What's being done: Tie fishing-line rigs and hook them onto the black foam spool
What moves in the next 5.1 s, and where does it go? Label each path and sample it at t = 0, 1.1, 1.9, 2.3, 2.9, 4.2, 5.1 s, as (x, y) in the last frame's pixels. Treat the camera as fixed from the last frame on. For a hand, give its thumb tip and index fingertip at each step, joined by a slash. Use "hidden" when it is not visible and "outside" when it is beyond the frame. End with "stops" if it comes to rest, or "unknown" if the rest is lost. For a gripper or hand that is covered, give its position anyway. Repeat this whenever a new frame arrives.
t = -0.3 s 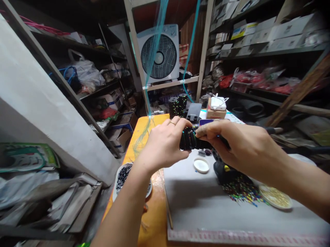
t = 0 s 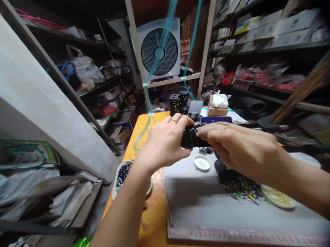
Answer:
left hand: (187, 145)/(192, 126) (204, 153)/(216, 125) (209, 144)/(216, 122) (207, 144)/(214, 122) (207, 143)/(209, 121) (215, 144)/(218, 122) (213, 146)/(215, 123)
right hand: (212, 140)/(205, 145) (235, 194)/(233, 197) (261, 216)/(245, 205) (257, 211)/(245, 204) (247, 210)/(239, 209) unknown

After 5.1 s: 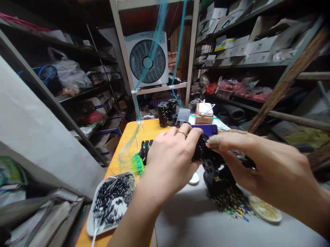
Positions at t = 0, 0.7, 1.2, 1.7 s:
right hand: (223, 146)/(215, 149) (219, 159)/(209, 161) (237, 182)/(208, 166) (231, 213)/(227, 215)

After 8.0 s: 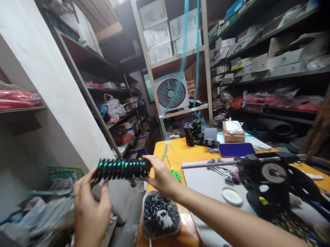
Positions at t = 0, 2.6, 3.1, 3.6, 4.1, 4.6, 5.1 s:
black foam spool: (123, 169) (180, 133) (181, 133) (182, 132) (182, 132) hidden hidden
left hand: (106, 179)/(98, 167) (185, 137)/(183, 136) (186, 137)/(183, 135) (184, 136)/(181, 134) (122, 189)/(123, 177) outside outside
right hand: (138, 174)/(139, 160) (181, 148)/(183, 147) unknown

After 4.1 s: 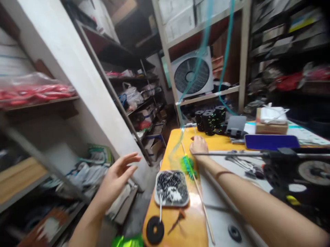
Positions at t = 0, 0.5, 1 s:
left hand: (136, 165)/(137, 156) outside outside

